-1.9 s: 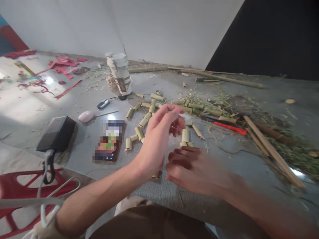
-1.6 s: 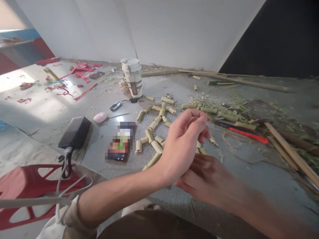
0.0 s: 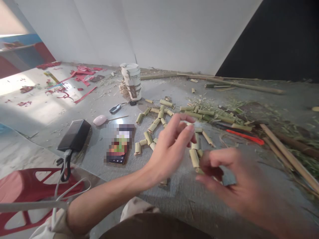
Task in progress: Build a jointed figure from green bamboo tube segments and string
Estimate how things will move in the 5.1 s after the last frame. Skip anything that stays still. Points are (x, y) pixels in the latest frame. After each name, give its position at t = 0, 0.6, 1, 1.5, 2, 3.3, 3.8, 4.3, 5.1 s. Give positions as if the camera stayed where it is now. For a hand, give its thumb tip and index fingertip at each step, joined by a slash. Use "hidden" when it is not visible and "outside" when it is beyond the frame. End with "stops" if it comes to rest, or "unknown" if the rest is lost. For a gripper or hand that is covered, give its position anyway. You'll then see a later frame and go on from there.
jointed green bamboo figure: (161, 114) (161, 114) (161, 114) (161, 114) (161, 114) (167, 128) (171, 120) (184, 106) (181, 110)
left hand: (192, 125)/(196, 127) (121, 124)/(120, 122) (122, 127)/(122, 123) (125, 124)/(122, 119) (155, 121)/(157, 118) (169, 128)/(164, 118) (168, 127)/(162, 108) (175, 134)/(178, 123) (175, 131)/(176, 121)
right hand: (198, 171)/(209, 174) (219, 149)/(219, 158) (218, 152)/(217, 154) (211, 150)/(208, 145) (159, 107)/(163, 108) unknown

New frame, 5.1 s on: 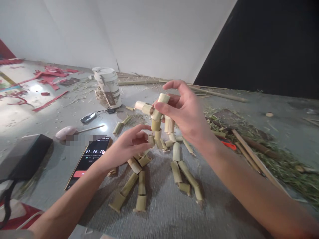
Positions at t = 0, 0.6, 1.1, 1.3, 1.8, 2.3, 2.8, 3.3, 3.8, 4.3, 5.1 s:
jointed green bamboo figure: (157, 123) (159, 120) (151, 119) (146, 121) (147, 125) (141, 129) (141, 129) (142, 126) (143, 125) (141, 129) (140, 130)
black smartphone: (89, 161) (89, 161) (89, 161) (89, 161) (89, 161) (89, 161) (98, 157) (89, 151) (74, 151) stops
left hand: (153, 144)/(155, 132) (151, 141)/(152, 137) (138, 136)/(140, 129) (134, 136)/(138, 128) (134, 137)/(139, 130) (134, 134)/(133, 130) (107, 153)/(102, 134) (97, 149)/(93, 134) (103, 133)/(103, 124) (136, 129)/(137, 126) (134, 133)/(135, 130)
right hand: (153, 101)/(162, 90) (158, 100)/(166, 88) (149, 102)/(159, 96) (144, 109)/(152, 104) (140, 127)/(138, 122) (135, 135)/(134, 132) (137, 134)/(136, 133) (141, 128)/(140, 127) (142, 126)/(142, 124) (140, 132)/(137, 128) (140, 135)/(138, 131)

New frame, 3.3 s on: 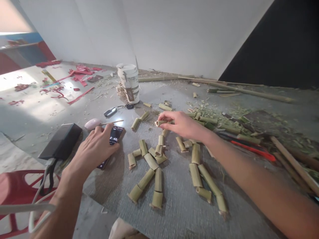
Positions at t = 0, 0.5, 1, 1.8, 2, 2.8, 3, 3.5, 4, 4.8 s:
jointed green bamboo figure: (162, 123) (164, 123) (161, 126) (160, 128) (160, 127) (160, 128) (161, 131) (163, 133) (165, 132) (166, 130)
black smartphone: (112, 143) (102, 141) stops
short green bamboo tube segment: (159, 151) (159, 151) (159, 151) (159, 151) (159, 151) (159, 151) (159, 151) (159, 151) (159, 148) (151, 124)
left hand: (117, 141)/(114, 127) (123, 127)/(124, 118) (155, 126)/(156, 123) (153, 130)/(153, 127) (153, 130)/(152, 128) (156, 126)/(152, 125) (149, 125)/(147, 121) (153, 154)/(152, 156) (156, 153)/(155, 149) (151, 128)/(148, 125)
right hand: (159, 125)/(158, 124) (161, 124)/(161, 121) (159, 130)/(156, 125) (158, 132)/(156, 128) (158, 132)/(156, 127) (153, 132)/(152, 128) (156, 131)/(155, 128) (160, 125)/(160, 127) (162, 123)/(161, 125) (159, 122)/(159, 122)

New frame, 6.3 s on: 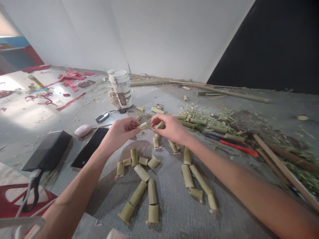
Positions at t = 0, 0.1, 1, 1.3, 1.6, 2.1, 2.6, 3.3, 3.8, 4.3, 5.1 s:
jointed green bamboo figure: (159, 127) (159, 130) (157, 133) (157, 130) (156, 135) (156, 138) (156, 139) (155, 139) (154, 134) stops
short green bamboo tube segment: (143, 126) (143, 126) (146, 133) (147, 132) (148, 134) hidden hidden hidden hidden hidden hidden
left hand: (143, 130)/(141, 128) (143, 130)/(141, 128) (145, 134)/(144, 133) (146, 135)/(144, 134) (145, 137)/(145, 131) (143, 135)/(143, 132) (145, 135)/(145, 133) (143, 135)/(143, 132) (142, 136)/(145, 132) (142, 135)/(147, 133) (145, 134)/(146, 137)
right hand: (154, 130)/(152, 126) (155, 129)/(153, 129) (155, 132)/(152, 134) (153, 134)/(147, 129) (149, 136)/(145, 131) (148, 136)/(147, 135) (147, 136)/(146, 136) (147, 133)/(148, 136) (150, 133)/(148, 134) (151, 134)/(151, 136) (151, 133)/(151, 135)

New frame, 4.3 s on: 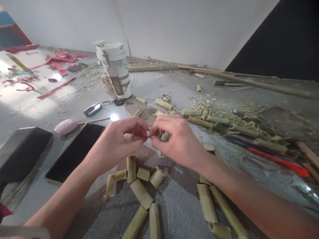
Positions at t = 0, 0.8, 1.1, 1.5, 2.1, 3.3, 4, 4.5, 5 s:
jointed green bamboo figure: (163, 138) (163, 139) (163, 140) (163, 141) (163, 143) stops
left hand: (142, 138)/(149, 136) (147, 137)/(148, 141) (147, 138)/(148, 143) (145, 137)/(148, 141) (146, 138)/(148, 141) (144, 136)/(146, 138) (147, 137)/(149, 139) (150, 136)/(149, 137) (147, 136)/(147, 135)

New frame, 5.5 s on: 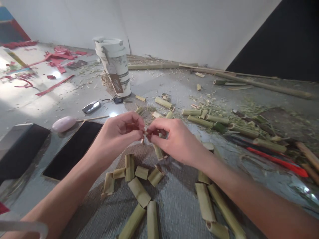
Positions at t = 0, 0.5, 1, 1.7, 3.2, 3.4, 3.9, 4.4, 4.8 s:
left hand: (142, 135)/(144, 131) (142, 135)/(147, 132) (143, 135)/(144, 135) (146, 137)/(148, 132) (147, 139)/(148, 131) (147, 139)/(148, 131) (146, 139)/(148, 130) (145, 139)/(149, 130) (152, 141)/(152, 131)
right hand: (151, 136)/(147, 139) (155, 132)/(152, 136) (157, 134)/(156, 139) (154, 133)/(154, 133) (153, 136)/(154, 137) (153, 137)/(154, 139) (151, 137)/(153, 139) (154, 131)/(157, 134) (148, 131)/(149, 133)

